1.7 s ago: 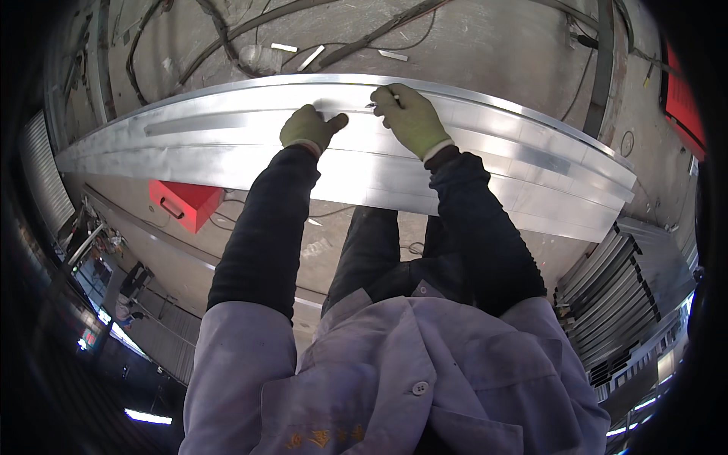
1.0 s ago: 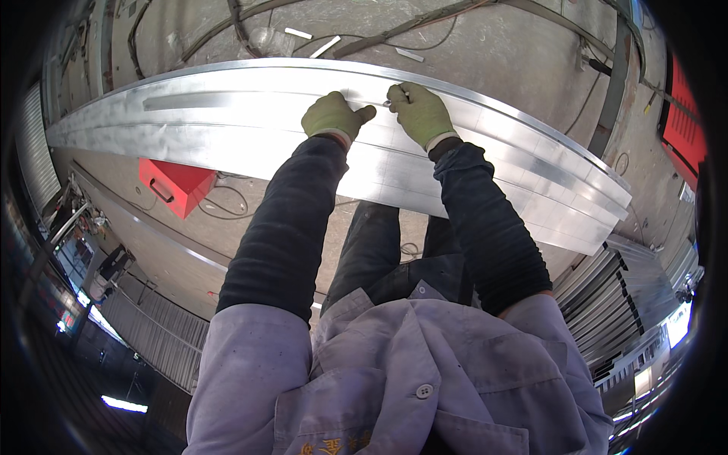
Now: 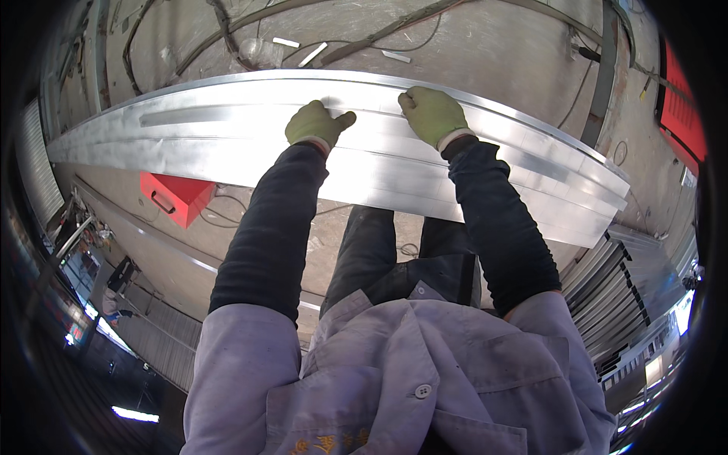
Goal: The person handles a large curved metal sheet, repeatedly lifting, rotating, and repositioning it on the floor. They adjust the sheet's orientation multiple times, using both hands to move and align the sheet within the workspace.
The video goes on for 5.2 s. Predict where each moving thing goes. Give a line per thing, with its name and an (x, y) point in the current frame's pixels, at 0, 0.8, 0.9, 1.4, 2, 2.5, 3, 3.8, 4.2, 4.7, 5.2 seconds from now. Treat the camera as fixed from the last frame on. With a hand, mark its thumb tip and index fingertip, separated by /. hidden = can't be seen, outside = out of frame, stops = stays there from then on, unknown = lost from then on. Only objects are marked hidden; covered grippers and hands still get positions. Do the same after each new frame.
long narrow metal straightedge: (358, 122) (365, 127) (368, 131) (386, 141) (392, 148) (392, 148) (374, 135) (329, 82) (329, 82) (239, 124) (237, 151)
small thin metal scribe: hidden hidden hidden (588, 176) hidden hidden hidden hidden (398, 120) (280, 189) (183, 194)
left hand: (354, 116)/(322, 118) (305, 121)/(299, 116) (291, 119)/(296, 119) (305, 113)/(285, 123) (299, 113)/(278, 120) (294, 113)/(273, 118) (295, 118)/(281, 122) (343, 144)/(335, 144) (272, 290)/(272, 293) (251, 268)/(259, 269) (140, 202)/(156, 194)
right hand: (403, 96)/(411, 103) (548, 140)/(547, 146) (562, 151)/(560, 153) (598, 164)/(592, 173) (608, 176)/(605, 185) (613, 192)/(614, 188) (628, 174)/(622, 175) (438, 126)/(433, 96) (398, 156)/(395, 126) (286, 220)/(288, 198) (191, 216)/(188, 203)

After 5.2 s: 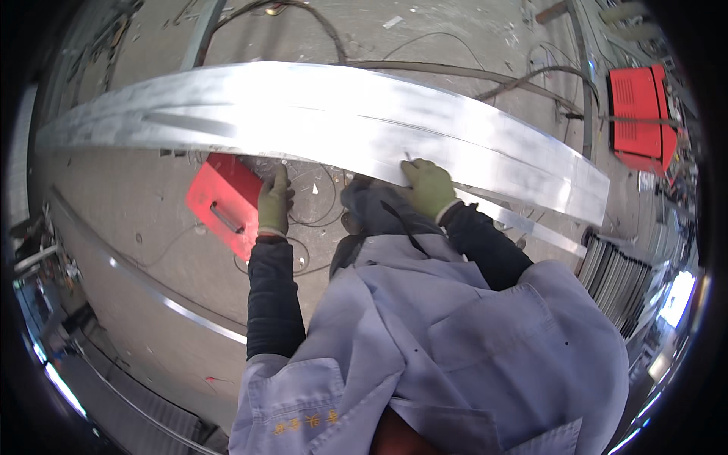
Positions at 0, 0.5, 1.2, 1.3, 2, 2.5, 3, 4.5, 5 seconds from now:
long narrow metal straightedge: (370, 166) (388, 171) (334, 153) (328, 154) (342, 157) (339, 146) (341, 147) (341, 136) (341, 137)
small thin metal scribe: (408, 157) (352, 118) hidden hidden hidden hidden hidden hidden hidden
left hand: (283, 168)/(284, 176) (254, 123)/(261, 124) (238, 109)/(243, 116) (234, 110)/(240, 116) (219, 118)/(231, 121) (222, 107)/(231, 112) (228, 111)/(231, 119) (239, 87)/(242, 108) (245, 112)/(237, 107)
right hand: (404, 185)/(406, 169) (359, 147)/(357, 123) (439, 159)/(440, 155) (432, 159)/(430, 163) (418, 125)/(407, 145) (419, 115)/(411, 141) (419, 114)/(417, 144) (437, 111)/(434, 135) (435, 109)/(430, 133)

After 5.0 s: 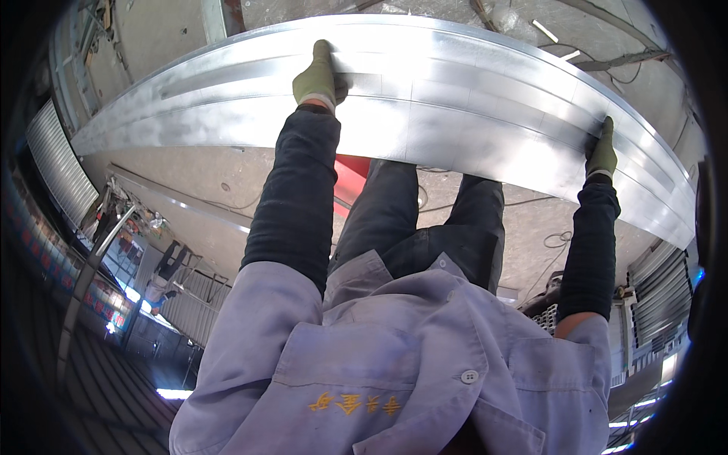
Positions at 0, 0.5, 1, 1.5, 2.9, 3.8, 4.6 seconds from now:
long narrow metal straightedge: (472, 77) (493, 81) (498, 80) (500, 81) (495, 77) (496, 80) (479, 75)
left hand: (344, 69)/(327, 58) (303, 44)/(300, 81) (305, 38)/(305, 73) (306, 38)/(307, 73) (301, 40)/(299, 74) (305, 40)/(306, 71) (299, 43)/(298, 76)
right hand: (609, 115)/(593, 137) (595, 116)/(576, 140) (598, 118)/(579, 140) (600, 121)/(580, 138) (598, 120)/(578, 137) (594, 123)/(576, 136) (569, 122)/(573, 121)

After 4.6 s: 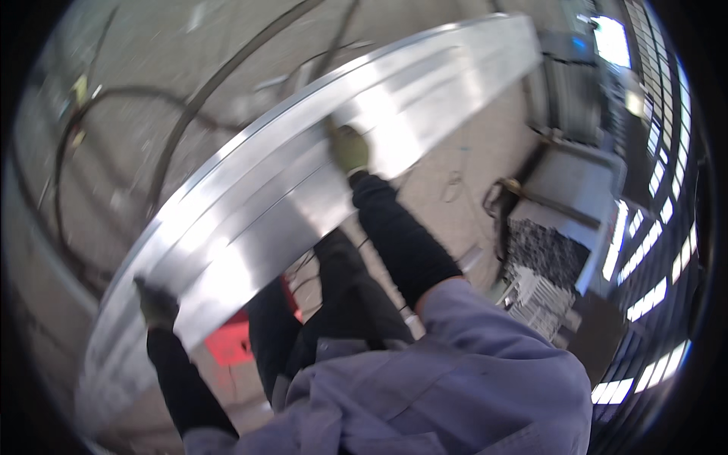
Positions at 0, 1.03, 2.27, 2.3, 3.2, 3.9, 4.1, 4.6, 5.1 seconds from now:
long narrow metal straightedge: (233, 193) (218, 218) (196, 226) (196, 226) (206, 220) (209, 235) (210, 223) (216, 214) (231, 188)
left hand: (134, 276)/(151, 299) (176, 260)/(174, 274) (179, 257)/(177, 274) (179, 257)/(177, 274) (186, 243)/(184, 256) (186, 243)/(185, 251) (181, 237)/(179, 244) (163, 260)/(164, 282) (154, 271)/(154, 284)
right hand: (329, 136)/(335, 128) (272, 152)/(267, 159) (149, 246)/(159, 236) (149, 247)/(159, 237) (160, 237)/(165, 226) (155, 237)/(160, 226) (156, 236)/(158, 226) (173, 199)/(184, 193) (280, 102)/(290, 102)

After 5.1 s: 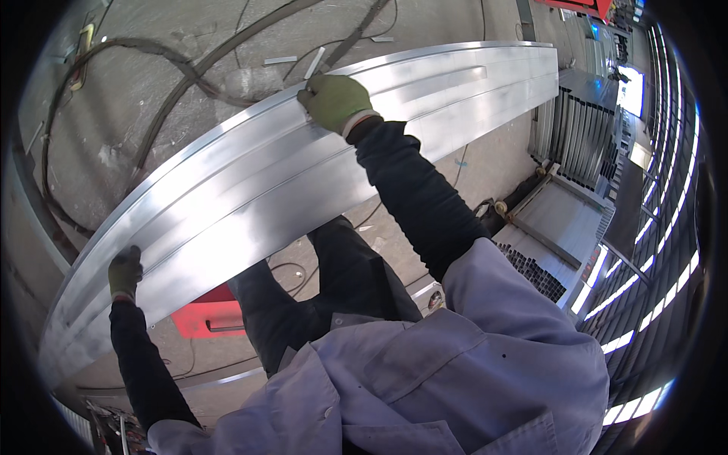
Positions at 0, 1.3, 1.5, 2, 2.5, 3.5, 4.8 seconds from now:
long narrow metal straightedge: (227, 168) (252, 160) (253, 162) (252, 163) (258, 162) (253, 149) (294, 204)
small thin metal scribe: hidden (448, 68) (455, 68) (472, 67) (476, 67) hidden hidden
left hand: (136, 245)/(134, 258) (119, 254)/(122, 266) (121, 253)/(122, 266) (117, 256)/(120, 266) (125, 253)/(125, 266) (127, 246)/(128, 261) (178, 286)/(165, 272)
right hand: (302, 93)/(311, 94) (451, 54)/(451, 62) (458, 55)/(459, 62) (476, 54)/(479, 61) (479, 55)/(481, 62) (381, 128)/(381, 129) (394, 153)/(395, 165)

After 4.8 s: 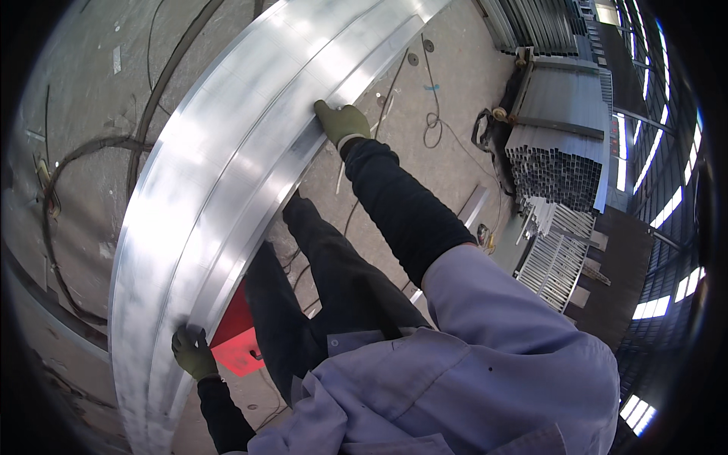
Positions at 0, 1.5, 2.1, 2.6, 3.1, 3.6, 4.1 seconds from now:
long narrow metal straightedge: (253, 205) (250, 228) (243, 240) stops
left hand: (198, 334)/(181, 326) (200, 330)/(177, 328) (176, 340)/(190, 342) (178, 342)/(192, 343) (181, 342)/(196, 344) (184, 342)/(199, 344) (186, 344)/(204, 345)
right hand: (319, 102)/(336, 114) (334, 90)/(343, 93) (341, 73)/(349, 82) (349, 68)/(352, 76) stops

